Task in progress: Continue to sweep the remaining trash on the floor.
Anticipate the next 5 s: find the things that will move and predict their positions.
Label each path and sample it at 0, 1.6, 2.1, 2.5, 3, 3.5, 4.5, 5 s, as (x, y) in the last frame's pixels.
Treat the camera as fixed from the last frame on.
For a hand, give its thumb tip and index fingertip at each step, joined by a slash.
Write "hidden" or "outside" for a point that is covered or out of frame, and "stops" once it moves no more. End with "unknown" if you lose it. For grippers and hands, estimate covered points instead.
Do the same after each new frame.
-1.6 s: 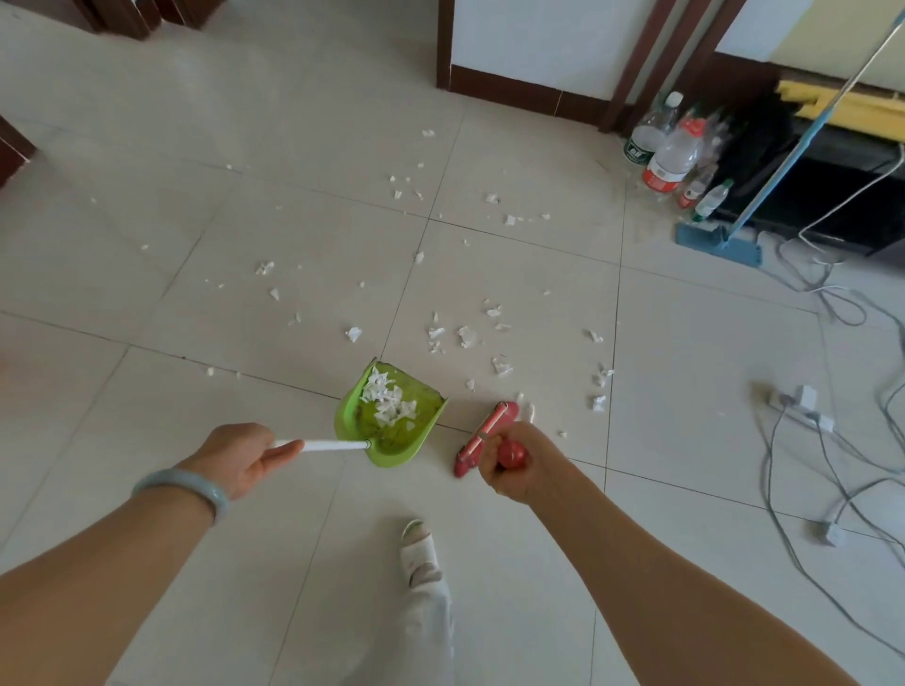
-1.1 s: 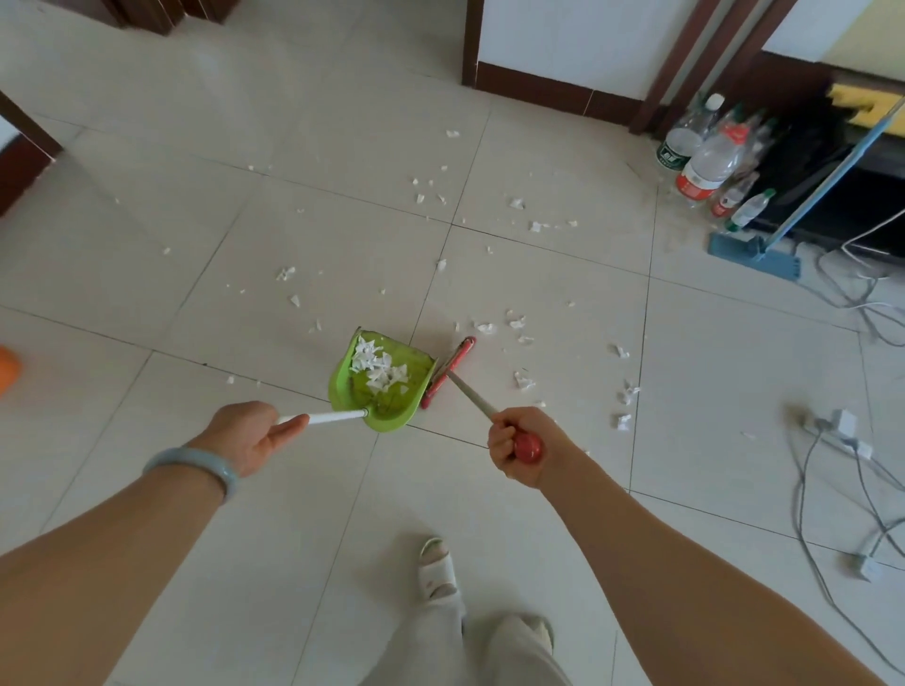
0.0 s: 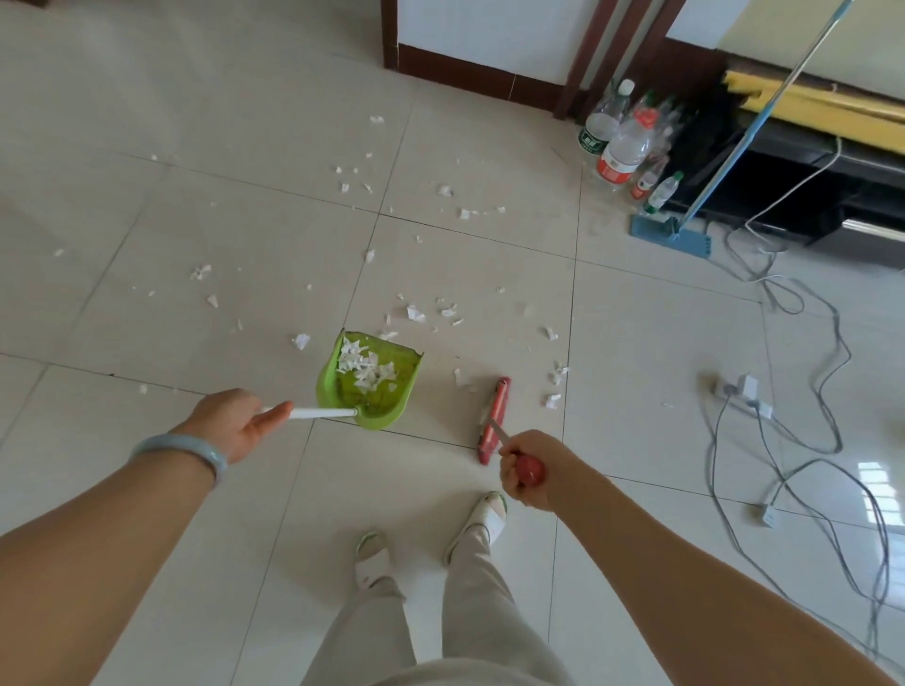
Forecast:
green dustpan with white handle: (369, 379) (596, 317) (565, 289) (478, 258) (362, 218) (358, 197) (549, 163) (457, 143)
red broom with metal handle: (495, 420) (755, 366) (701, 344) (590, 297) (438, 232) (486, 205) (621, 203) (491, 190)
left hand: (288, 402)/(253, 425) (536, 311)/(481, 352) (491, 305)/(476, 305) unknown
right hand: (504, 464)/(506, 449) (767, 423)/(760, 415) (654, 390)/(662, 384) unknown

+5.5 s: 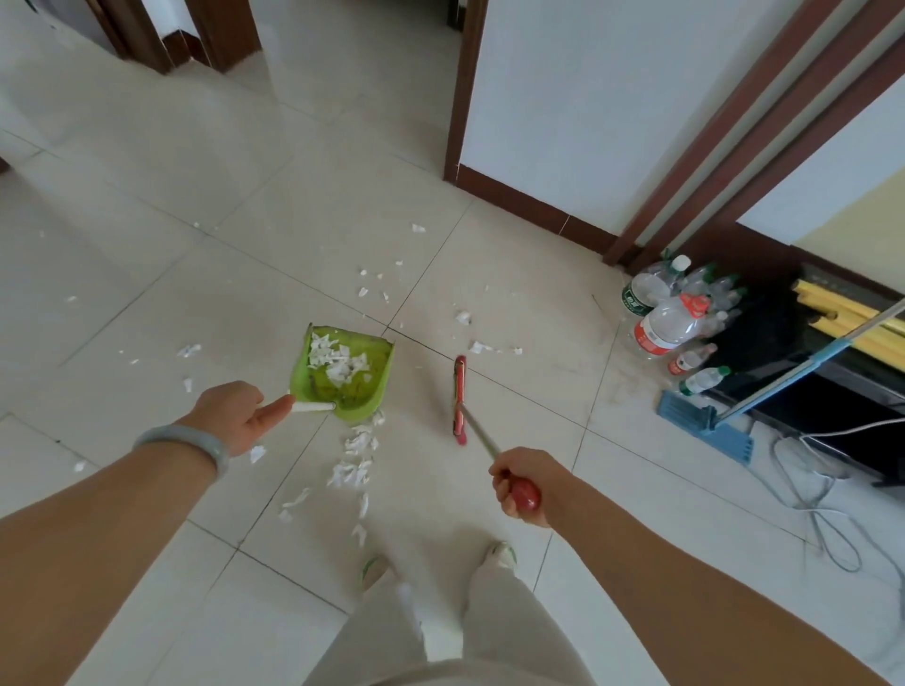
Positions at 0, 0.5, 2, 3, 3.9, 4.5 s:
green dustpan with white handle: (341, 372) (451, 371) (328, 323) (380, 241) (381, 238) (308, 261)
red broom with metal handle: (461, 403) (635, 407) (404, 313) (514, 207) (459, 215) (359, 231)
left hand: (288, 391)/(243, 420) (404, 388)/(365, 416) (285, 360)/(257, 389) (347, 269)/(329, 295) (353, 270)/(343, 298) (281, 294)/(268, 323)
right hand: (495, 484)/(498, 476) (656, 450)/(653, 442) (434, 375)/(424, 371) (551, 240)/(543, 239) (484, 258)/(475, 252) (417, 264)/(408, 261)

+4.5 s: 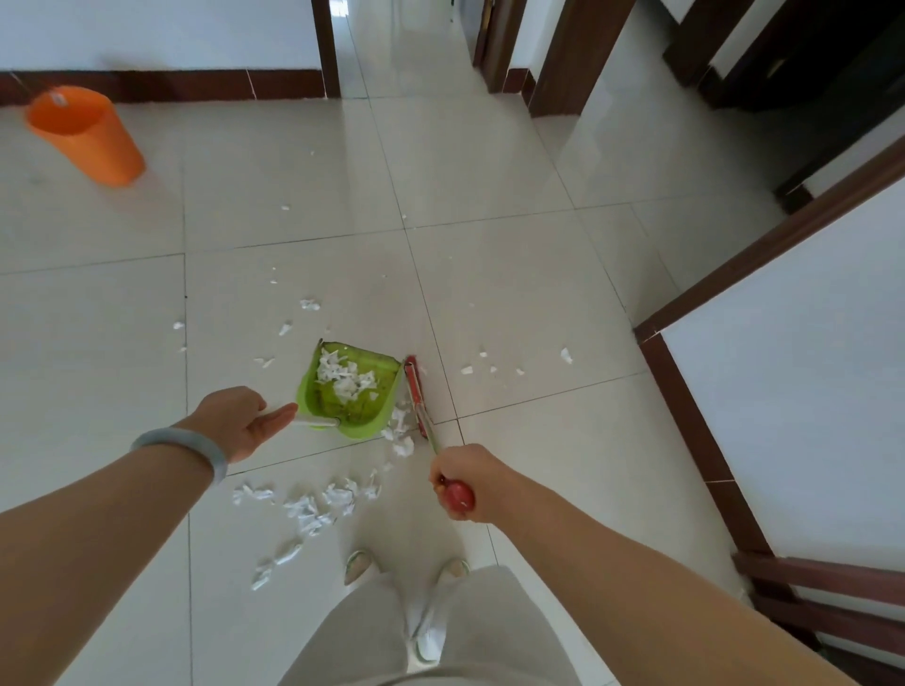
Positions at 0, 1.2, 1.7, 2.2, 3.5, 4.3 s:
green dustpan with white handle: (349, 388) hidden (398, 362) (215, 494) outside outside
red broom with metal handle: (419, 402) (598, 316) (487, 320) (344, 429) (133, 568) outside
right hand: (440, 487)/(435, 475) (619, 364)/(614, 357) (498, 374)/(488, 368) (368, 525)/(357, 523) (295, 569)/(297, 566) (295, 555)/(270, 563)

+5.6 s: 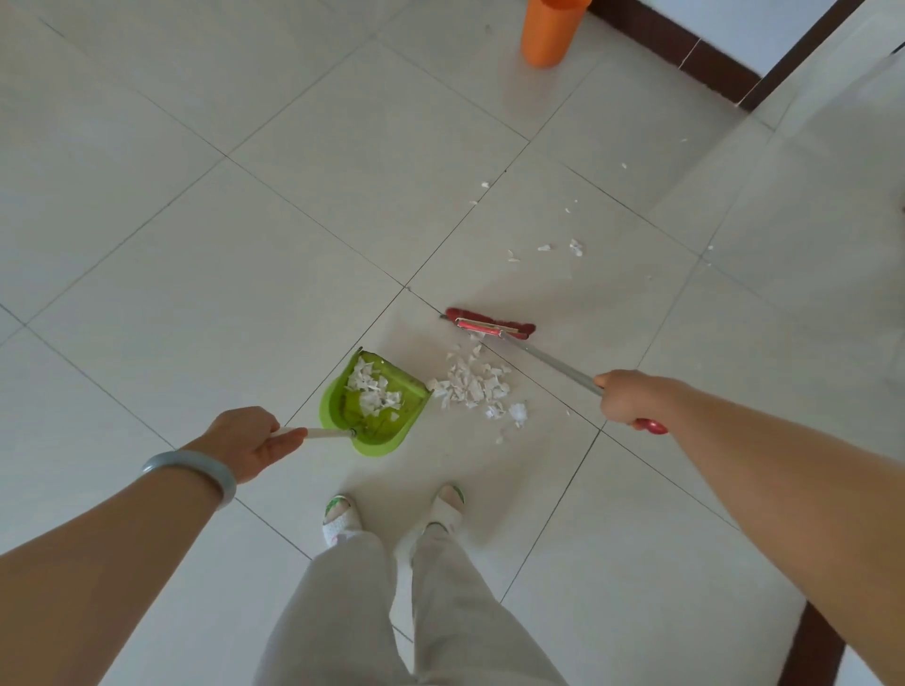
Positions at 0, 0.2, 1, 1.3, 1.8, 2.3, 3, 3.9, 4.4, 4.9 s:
green dustpan with white handle: (355, 410) (364, 412) (342, 385) (352, 368) (362, 369) (355, 372) (293, 391) (426, 434) (437, 433) (371, 440)
red broom with metal handle: (492, 328) (481, 345) (515, 416) (481, 388) (389, 351) (376, 338) (391, 327) (587, 433) (586, 440) (390, 427)
pile of white paper scraps: (475, 386) (475, 386) (475, 386) (472, 390) (413, 382) (416, 382) (359, 397) (426, 418) (429, 418) (421, 423)
right hand: (626, 403)/(600, 394) (622, 447)/(592, 425) (530, 561)/(521, 557) (463, 506)/(451, 502) (381, 501)/(377, 482) (383, 534)/(372, 504) (452, 453)/(454, 435) (657, 614)/(637, 599) (584, 577)/(570, 575) (380, 623)/(376, 589)

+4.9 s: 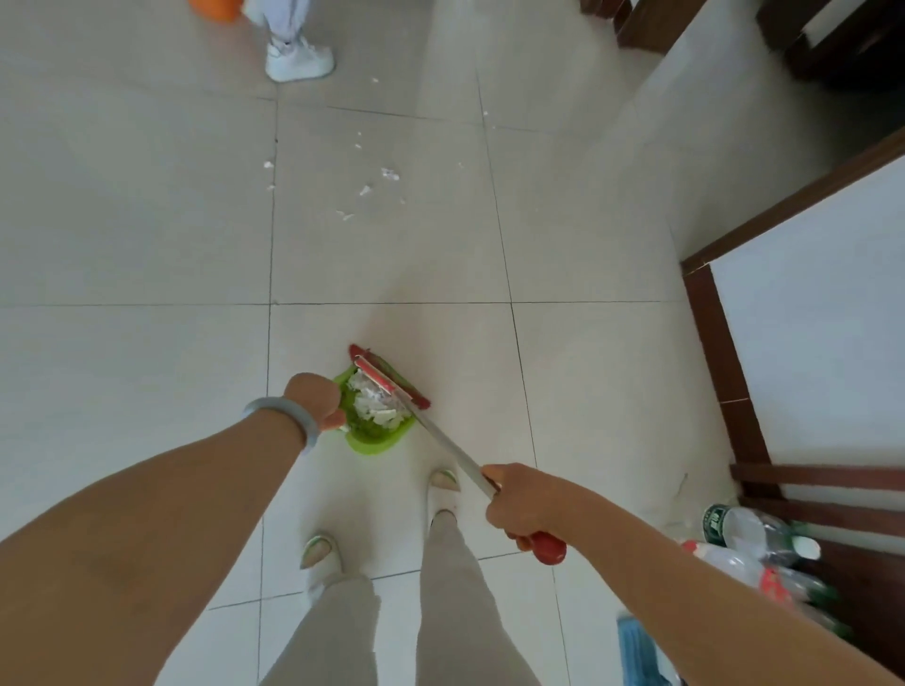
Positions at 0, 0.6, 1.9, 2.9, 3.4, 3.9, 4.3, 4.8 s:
green dustpan with white handle: (375, 412) (269, 456) (252, 466) (197, 503) (190, 501) (176, 517) (170, 552) (188, 652)
red broom with metal handle: (389, 379) (384, 371) (281, 420) (240, 473) (265, 436) (159, 498) (197, 517) (268, 505)
pile of white paper scraps: (378, 403) (288, 441) (271, 449) (225, 483) (216, 484) (206, 500) (207, 521) (218, 611)
left hand: (351, 400)/(326, 402) (233, 460)/(194, 473) (208, 478)/(185, 477) (147, 494)/(103, 516) (138, 490)/(143, 486) (121, 496)/(101, 523) (86, 577)/(79, 588) outside
right hand: (504, 506)/(478, 495) (467, 480)/(463, 480) (433, 583)/(411, 574) (325, 633)/(310, 619) (334, 583)/(329, 572) (306, 682)/(283, 664) (374, 649)/(352, 613) (387, 591)/(379, 566)

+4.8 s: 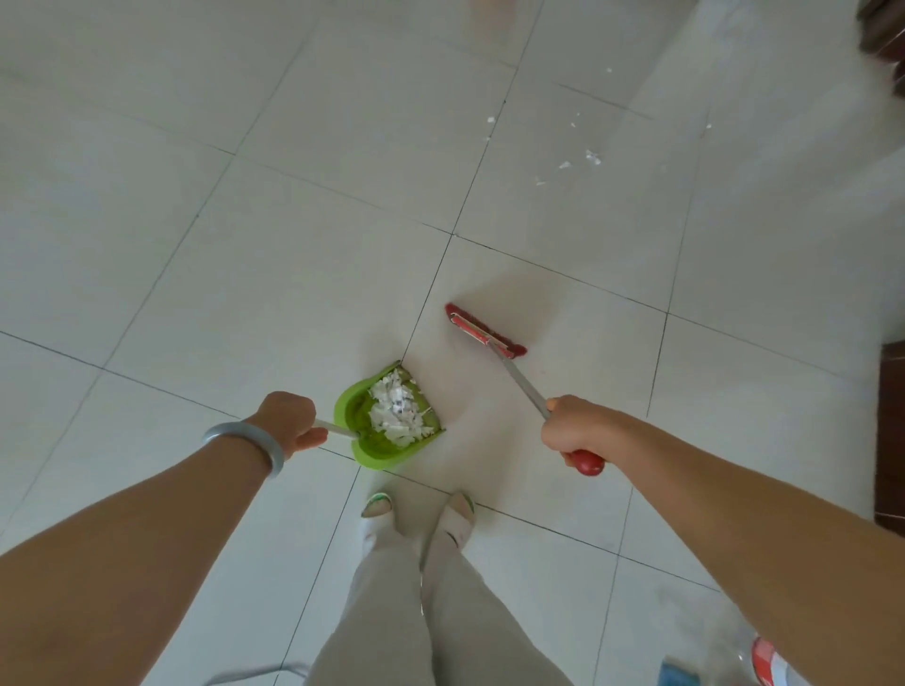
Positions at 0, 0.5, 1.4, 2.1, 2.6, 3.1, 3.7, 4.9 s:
green dustpan with white handle: (387, 416) (367, 428) (330, 337) (374, 227) (432, 95) outside outside outside
red broom with metal handle: (486, 332) (389, 402) (413, 464) (435, 306) (493, 129) outside outside outside
pile of white paper scraps: (399, 410) (371, 417) (338, 330) (381, 219) (439, 88) outside outside outside
left hand: (330, 420)/(303, 422) (333, 431)/(298, 440) (275, 353)/(233, 362) (297, 234)/(253, 250) (377, 100)/(330, 129) outside outside outside
right hand: (563, 433)/(548, 423) (519, 544)/(496, 524) (435, 534)/(441, 522) (443, 320)/(446, 298) (502, 182)/(516, 170) (528, 35)/(537, 40) outside outside

